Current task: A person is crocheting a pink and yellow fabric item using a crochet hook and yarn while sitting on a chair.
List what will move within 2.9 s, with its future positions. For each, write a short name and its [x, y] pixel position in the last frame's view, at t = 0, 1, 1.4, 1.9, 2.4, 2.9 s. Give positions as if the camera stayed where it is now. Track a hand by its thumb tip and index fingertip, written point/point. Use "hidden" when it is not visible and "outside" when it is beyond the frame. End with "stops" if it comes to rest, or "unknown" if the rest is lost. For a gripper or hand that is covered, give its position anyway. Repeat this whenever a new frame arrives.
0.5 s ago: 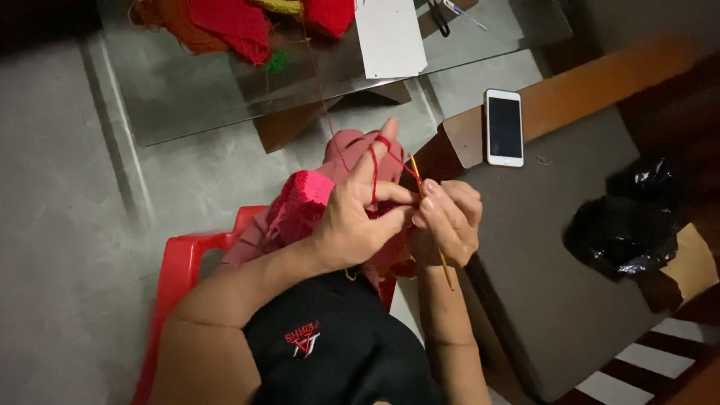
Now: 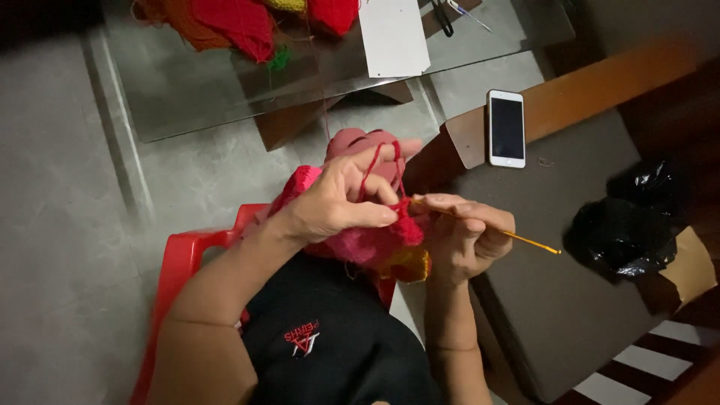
gold crochet hook: [484, 226] [482, 198] [487, 213] [436, 222] [491, 216] [478, 216]
left hand: [391, 217]/[410, 142] [416, 216]/[418, 140] [404, 216]/[417, 154] [414, 212]/[418, 134] [403, 197]/[416, 158] [418, 207]/[404, 122]
right hand: [483, 229]/[459, 215] [498, 199]/[473, 191] [476, 210]/[459, 204] [413, 218]/[419, 210] [495, 219]/[469, 213] [467, 212]/[456, 199]

